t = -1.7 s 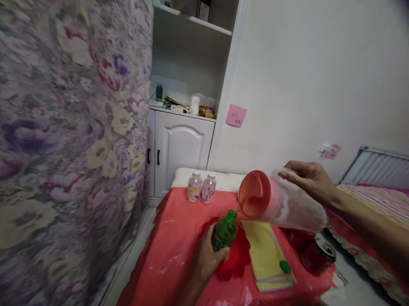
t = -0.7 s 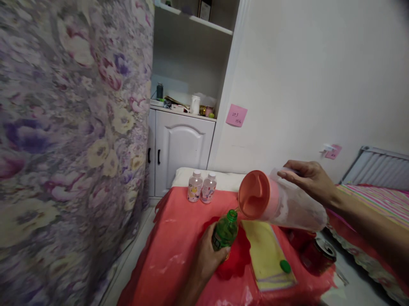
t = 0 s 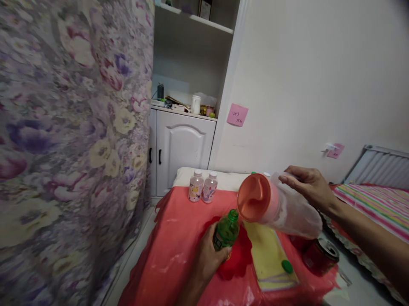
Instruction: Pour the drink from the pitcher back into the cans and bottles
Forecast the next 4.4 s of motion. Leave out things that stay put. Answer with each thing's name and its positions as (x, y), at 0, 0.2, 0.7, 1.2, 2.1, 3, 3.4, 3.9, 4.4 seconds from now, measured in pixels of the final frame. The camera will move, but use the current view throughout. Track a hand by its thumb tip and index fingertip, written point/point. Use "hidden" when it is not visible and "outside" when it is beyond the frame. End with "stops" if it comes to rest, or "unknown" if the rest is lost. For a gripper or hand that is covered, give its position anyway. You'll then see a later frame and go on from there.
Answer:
clear pitcher with orange lid: (280, 207) (276, 209) (272, 220) (275, 219) (280, 218) stops
green bottle cap: (287, 266) (287, 266) (287, 266) (287, 266) (287, 259) (252, 214) (235, 210) stops
left hand: (227, 249)/(223, 222) (228, 248)/(223, 222) (228, 246)/(222, 223) (229, 247)/(220, 224) (228, 239)/(217, 224) (228, 243)/(218, 222) stops
right hand: (279, 177)/(286, 187) (282, 180)/(285, 189) (299, 199)/(300, 211) unknown

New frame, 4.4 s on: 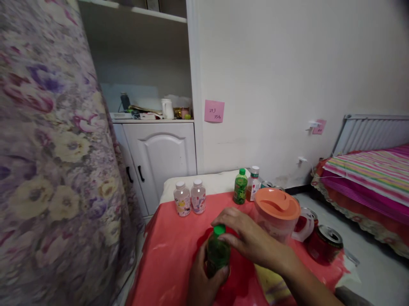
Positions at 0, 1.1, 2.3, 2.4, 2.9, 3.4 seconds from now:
green plastic bottle: (217, 252) (218, 253) (218, 252) (218, 252) (219, 249) (239, 183)
green bottle cap: (219, 229) (219, 229) (219, 229) (219, 230) (222, 222) (246, 156)
left hand: (223, 265)/(212, 238) (225, 266)/(214, 238) (224, 266)/(214, 239) (225, 266)/(214, 239) (220, 269)/(208, 237) (211, 261)/(202, 240)
right hand: (221, 235)/(211, 228) (215, 241)/(216, 222) (216, 241)/(214, 222) (218, 241)/(214, 225) (224, 232)/(219, 225) (244, 161)/(244, 157)

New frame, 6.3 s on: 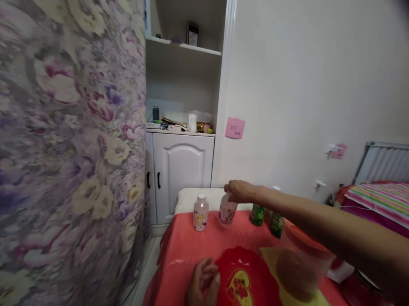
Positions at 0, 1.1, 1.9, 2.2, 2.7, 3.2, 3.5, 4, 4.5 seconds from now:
small clear bottle with printed label: (228, 208) (243, 275) (249, 283) (249, 283) (249, 283) (249, 283) (250, 284) (244, 275) (246, 272)
white bottle cap: (230, 190) (259, 254) (268, 263) (267, 263) (267, 262) (269, 263) (269, 264) (297, 296) outside
left hand: (215, 272)/(210, 262) (244, 286)/(230, 257) (250, 296)/(239, 262) (251, 296)/(239, 261) (251, 295)/(239, 261) (250, 296)/(238, 261) (252, 296)/(240, 261) (249, 292)/(232, 260) (253, 288)/(235, 264)
right hand: (230, 199)/(226, 193) (261, 272)/(260, 250) (275, 279)/(260, 253) (268, 276)/(265, 262) (268, 280)/(260, 249) (273, 280)/(262, 252) (269, 281)/(260, 251) (301, 305)/(286, 285) outside/(331, 296)

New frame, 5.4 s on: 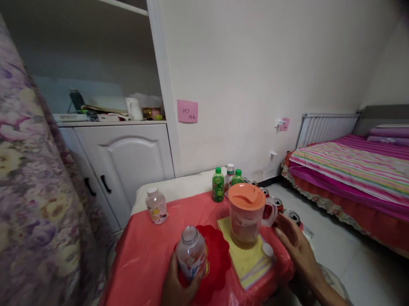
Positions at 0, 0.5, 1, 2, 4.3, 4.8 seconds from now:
clear pitcher with orange lid: (246, 213) (240, 216) (233, 219) (223, 227) (222, 220) (223, 219)
left hand: (199, 264)/(183, 247) (193, 265)/(180, 250) (197, 267)/(183, 249) (200, 277)/(190, 246) (200, 281)/(191, 247) (199, 283)/(192, 248)

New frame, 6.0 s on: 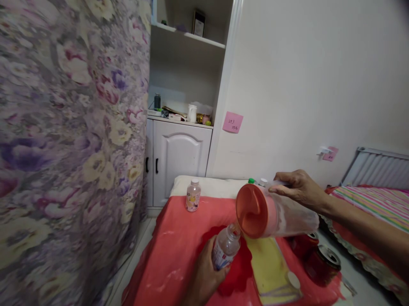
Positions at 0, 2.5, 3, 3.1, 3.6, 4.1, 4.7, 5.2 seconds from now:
clear pitcher with orange lid: (276, 212) (278, 224) stops
small clear bottle with printed label: (226, 247) (220, 242) (221, 243) (222, 243) (223, 245) (226, 248) (227, 251) (228, 251)
white bottle cap: (293, 280) (293, 280) (293, 280) (293, 277) (293, 286) (246, 231) (237, 230) (238, 231)
left hand: (227, 267)/(222, 238) (227, 256)/(213, 235) unknown
right hand: (268, 188)/(280, 194) (309, 226)/(304, 237) (300, 258)/(300, 249) (296, 271)/(295, 261) (288, 284)/(286, 277) (247, 238)/(244, 222) (243, 237)/(232, 222) (236, 237)/(238, 229)

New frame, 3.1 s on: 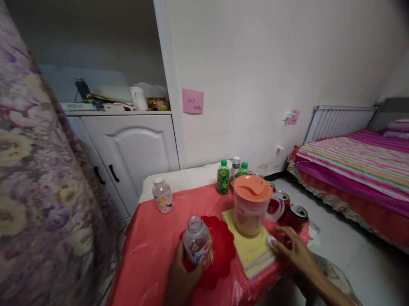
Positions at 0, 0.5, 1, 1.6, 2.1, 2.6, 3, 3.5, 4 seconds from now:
small clear bottle with printed label: (198, 244) (200, 244) (203, 247) (204, 250) (205, 250) (204, 249) stops
white bottle cap: (272, 242) (273, 251) (219, 224) (208, 228) (211, 227) (208, 227) (205, 227) stops
right hand: (273, 239)/(272, 229) (268, 255)/(266, 248) (217, 236)/(213, 219) (211, 239)/(196, 226) (205, 240)/(207, 228) (209, 240)/(206, 227) (206, 238)/(201, 219) (205, 241)/(197, 221) (204, 240)/(196, 223)

